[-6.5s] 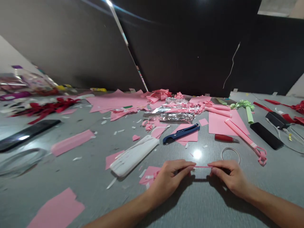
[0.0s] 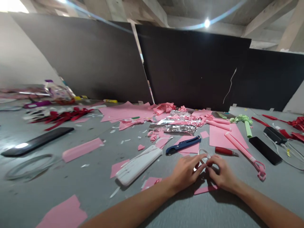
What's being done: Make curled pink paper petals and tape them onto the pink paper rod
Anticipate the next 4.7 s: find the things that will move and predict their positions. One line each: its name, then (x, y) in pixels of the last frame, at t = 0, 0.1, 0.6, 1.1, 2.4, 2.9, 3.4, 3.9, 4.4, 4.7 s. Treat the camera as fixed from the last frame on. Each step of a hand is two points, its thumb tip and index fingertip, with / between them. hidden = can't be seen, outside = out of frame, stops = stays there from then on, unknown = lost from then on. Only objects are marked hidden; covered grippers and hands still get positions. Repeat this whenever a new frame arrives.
left hand: (206, 162)/(207, 157) (206, 164)/(206, 163) (204, 166)/(203, 163) (203, 166)/(204, 166) (206, 166)/(199, 166) (207, 168)/(198, 169) (206, 170)/(203, 171) (201, 162)/(195, 168) (204, 170)/(201, 168) (202, 162)/(193, 170)
right hand: (209, 166)/(206, 167) (208, 167)/(207, 170) (211, 167)/(207, 166) (210, 168)/(205, 169) (211, 167)/(205, 166) (212, 169)/(206, 170) (211, 168)/(205, 169) (212, 167)/(206, 167) (211, 170)/(204, 170) (211, 172)/(204, 172)

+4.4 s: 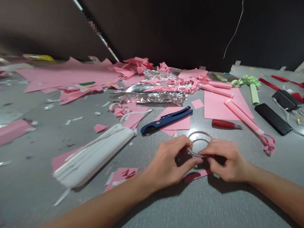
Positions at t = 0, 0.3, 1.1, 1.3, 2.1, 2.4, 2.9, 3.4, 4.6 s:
thin white tape roll: (199, 144) (196, 149) (196, 149) (196, 147) (197, 148) (196, 148) (202, 140) (204, 139) (210, 137)
left hand: (198, 156)/(194, 153) (195, 149)/(183, 158) (194, 149)/(185, 158) (193, 147)/(185, 157) (195, 146)/(185, 157) (194, 146)/(184, 156) (193, 150)/(196, 148) (194, 153)/(200, 151) (192, 150)/(196, 154)
right hand: (208, 156)/(198, 158) (209, 160)/(198, 162) (209, 160)/(202, 165) (208, 160)/(202, 164) (211, 158)/(202, 163) (210, 160)/(200, 163) (201, 152)/(198, 156) (202, 152)/(196, 152) (203, 155)/(200, 152)

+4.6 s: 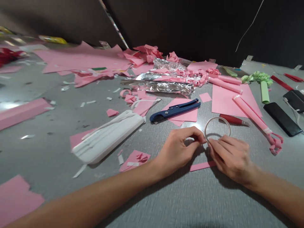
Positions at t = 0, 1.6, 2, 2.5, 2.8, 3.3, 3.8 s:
narrow pink paper strip: (204, 165) (206, 163) (206, 164) (205, 164) (204, 164) (210, 162) (212, 162)
right hand: (210, 146)/(206, 143) (217, 157)/(228, 168) (214, 156)/(225, 169) (216, 156)/(224, 168) (216, 158)/(224, 169) (214, 155)/(233, 162) (218, 158)/(234, 161)

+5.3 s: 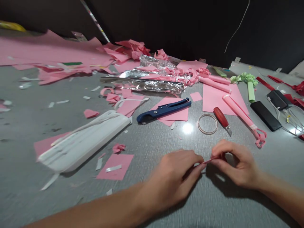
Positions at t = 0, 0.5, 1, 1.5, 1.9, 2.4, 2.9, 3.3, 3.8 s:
narrow pink paper strip: (208, 161) (206, 167) (207, 167) (207, 165) (205, 168) (199, 173) stops
left hand: (203, 165)/(204, 170) (213, 164)/(208, 176) (205, 160)/(200, 172) (201, 158)/(205, 160) (201, 160)/(203, 164) (201, 162)/(204, 166) stops
right hand: (214, 161)/(214, 160) (204, 170)/(205, 169) (202, 164)/(206, 168) (202, 164)/(206, 169) (200, 167)/(203, 173) (201, 169)/(202, 173) stops

